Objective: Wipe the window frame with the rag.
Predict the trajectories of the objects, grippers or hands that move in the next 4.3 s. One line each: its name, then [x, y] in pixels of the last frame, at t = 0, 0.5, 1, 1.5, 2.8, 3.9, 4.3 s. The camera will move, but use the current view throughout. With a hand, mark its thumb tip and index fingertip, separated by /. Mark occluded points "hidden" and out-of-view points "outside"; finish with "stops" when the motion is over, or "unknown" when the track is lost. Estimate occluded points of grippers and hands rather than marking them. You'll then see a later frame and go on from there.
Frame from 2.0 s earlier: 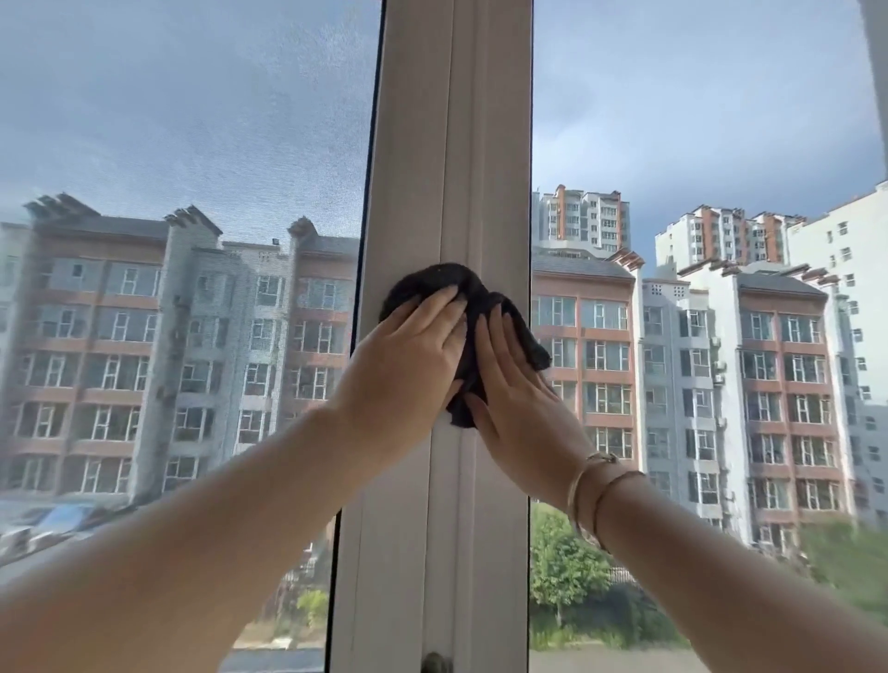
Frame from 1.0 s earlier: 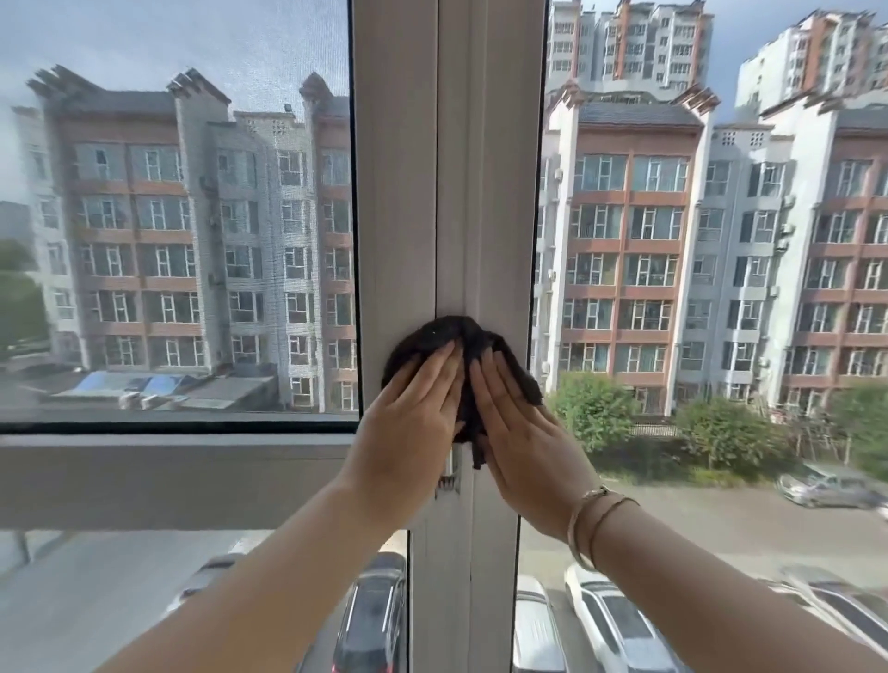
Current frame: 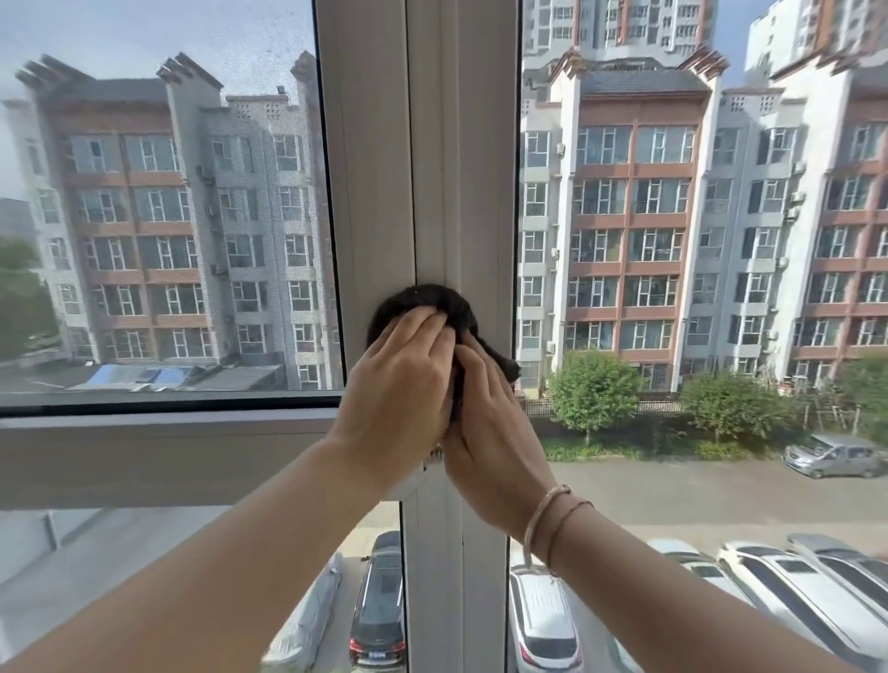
dark gray rag: [447, 333] [438, 330] [449, 513] [440, 568] [455, 555] [458, 664] [450, 572]
left hand: [439, 365]/[436, 332] [429, 378]/[438, 330] [436, 552]/[449, 511] [395, 630]/[431, 557] [447, 594]/[463, 540] outside/[453, 651] [444, 599]/[447, 553]
right hand: [452, 399]/[447, 334] [463, 400]/[450, 330] [471, 590]/[465, 515] [456, 617]/[448, 558] [458, 598]/[479, 538] outside/[480, 651] [458, 600]/[478, 554]

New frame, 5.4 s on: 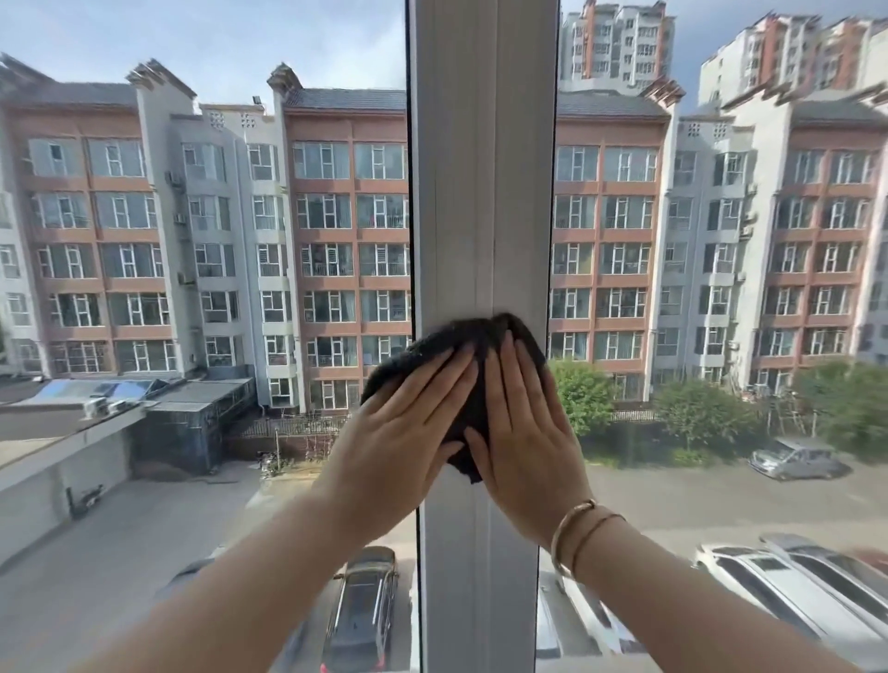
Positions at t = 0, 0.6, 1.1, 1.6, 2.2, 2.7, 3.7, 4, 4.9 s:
dark gray rag: [468, 380] [467, 495] [471, 411] [467, 625] [465, 662] outside outside outside outside
left hand: [459, 434]/[464, 365] [451, 558]/[471, 484] [462, 472]/[467, 391] [444, 668]/[465, 599] outside/[467, 636] outside outside outside outside
right hand: [474, 416]/[497, 353] [475, 537]/[497, 475] [484, 455]/[509, 394] [486, 665]/[497, 595] outside/[491, 636] outside outside outside outside

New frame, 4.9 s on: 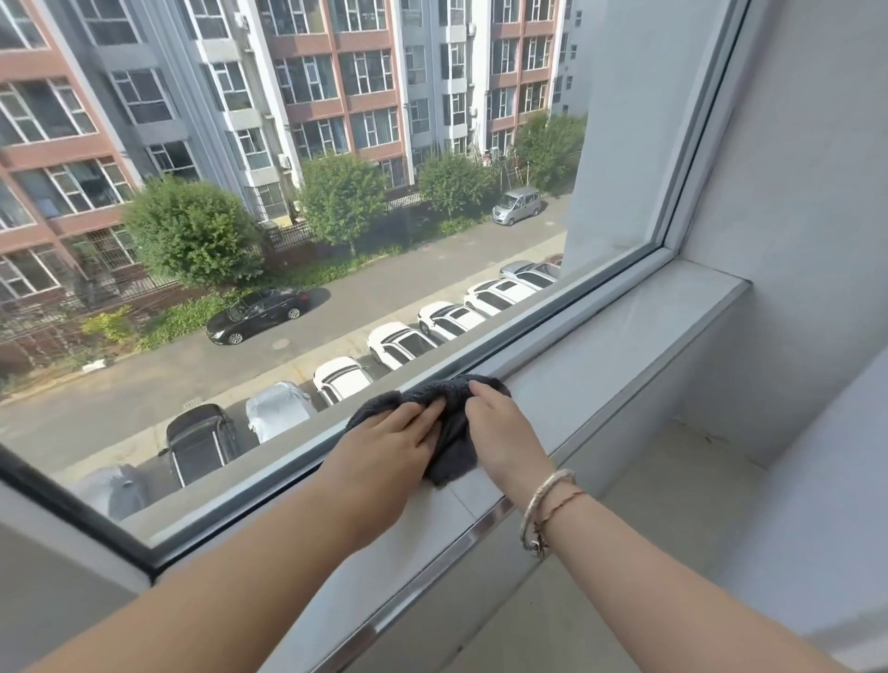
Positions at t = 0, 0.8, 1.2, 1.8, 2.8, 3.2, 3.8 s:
dark gray rag: [441, 420] [585, 302] [636, 283] [684, 254] [692, 255] [695, 252] [727, 124]
left hand: [393, 484]/[429, 433] [589, 334]/[604, 315] [626, 313]/[642, 292] [667, 280]/[679, 266] [675, 277]/[691, 257] [651, 277]/[641, 286] [718, 157]/[731, 122]
right hand: [476, 399]/[459, 390] [607, 277]/[592, 289] [724, 280]/[678, 276] [779, 252]/[762, 235] [810, 249]/[793, 234] [808, 238]/[789, 222] [822, 160]/[797, 140]

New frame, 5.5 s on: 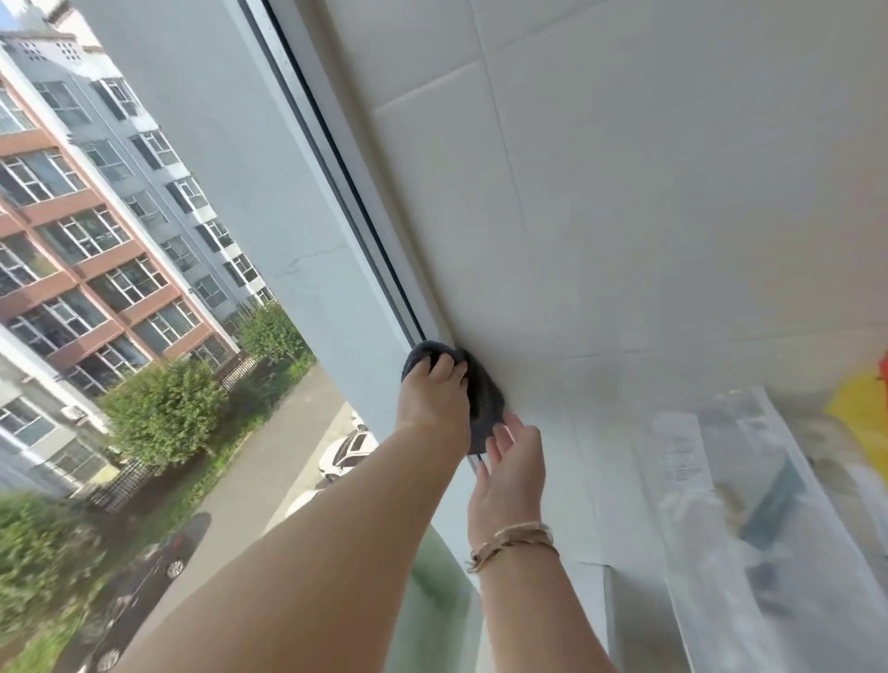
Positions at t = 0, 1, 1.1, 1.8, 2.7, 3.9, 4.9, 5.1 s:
dark gray rag: [461, 389] [392, 278] [387, 279] outside outside outside hidden hidden
left hand: [466, 413]/[471, 359] [404, 311]/[419, 259] [399, 310]/[415, 261] [256, 1]/outside outside outside unknown
right hand: [501, 423]/[483, 407] [406, 307]/[371, 292] [412, 300]/[371, 290] outside outside outside unknown

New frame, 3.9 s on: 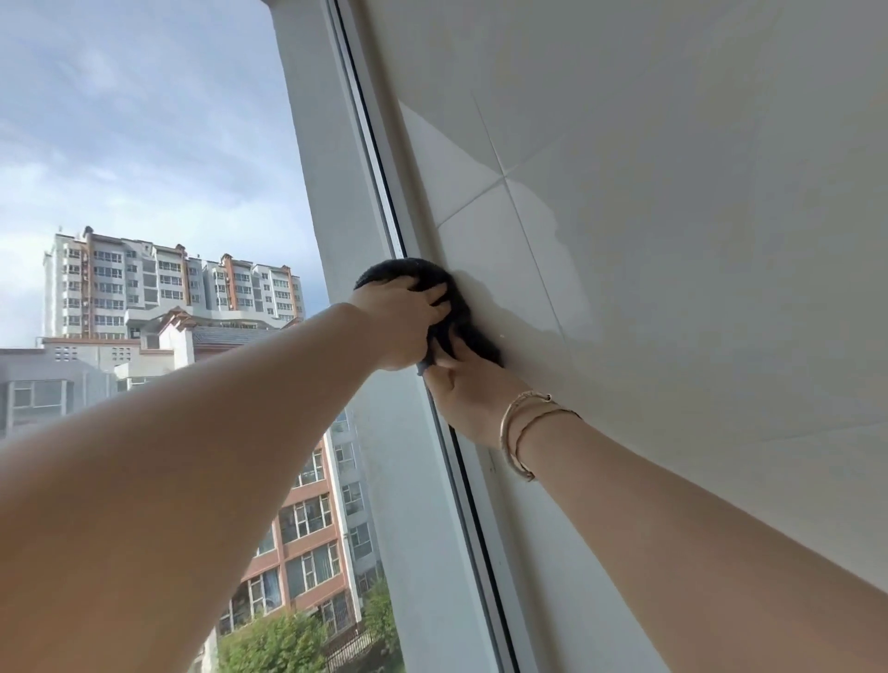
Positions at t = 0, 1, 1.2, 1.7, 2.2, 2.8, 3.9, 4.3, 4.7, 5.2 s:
dark gray rag: [437, 308] [403, 182] [381, 129] [385, 138] [449, 332] [273, 230] hidden hidden hidden hidden
left hand: [420, 331]/[451, 299] [377, 193]/[413, 189] [359, 146]/[391, 125] [355, 139]/[399, 132] [415, 338]/[458, 333] [168, 286]/[297, 273] unknown
right hand: [429, 358]/[423, 325] [404, 223]/[392, 203] [386, 167]/[380, 148] [389, 180]/[371, 159] [467, 377]/[441, 348] [341, 402]/[337, 301] unknown

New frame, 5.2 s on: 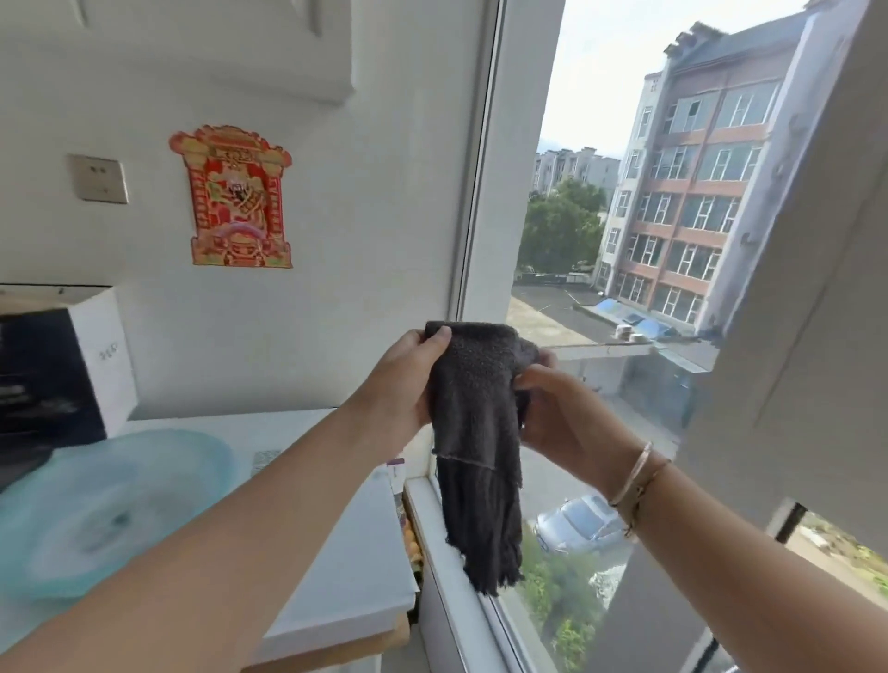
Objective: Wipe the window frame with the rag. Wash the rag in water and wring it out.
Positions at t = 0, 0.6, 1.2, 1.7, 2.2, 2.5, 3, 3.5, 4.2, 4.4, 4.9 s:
dark gray rag: [477, 437] [167, 459] [114, 499] [136, 510] [108, 508] [105, 510] [115, 532] [136, 534] [147, 480] [131, 469] [98, 486]
left hand: [452, 329]/[464, 333] [79, 419]/[87, 387] [107, 500]/[99, 477] [91, 501]/[99, 508] [99, 499]/[133, 504] [140, 472]/[141, 481] [103, 511]/[124, 532] [107, 511]/[98, 513] [118, 485]/[112, 475] [113, 467]/[117, 451] [86, 475]/[110, 471]
right hand: [505, 383]/[502, 351] [198, 406]/[176, 370] [150, 500]/[180, 483] [183, 484]/[181, 488] [101, 465]/[111, 479] [111, 466]/[120, 481] [107, 479]/[105, 495] [166, 491]/[186, 498] [186, 488]/[179, 480] [144, 487]/[126, 487] [69, 463]/[64, 493]

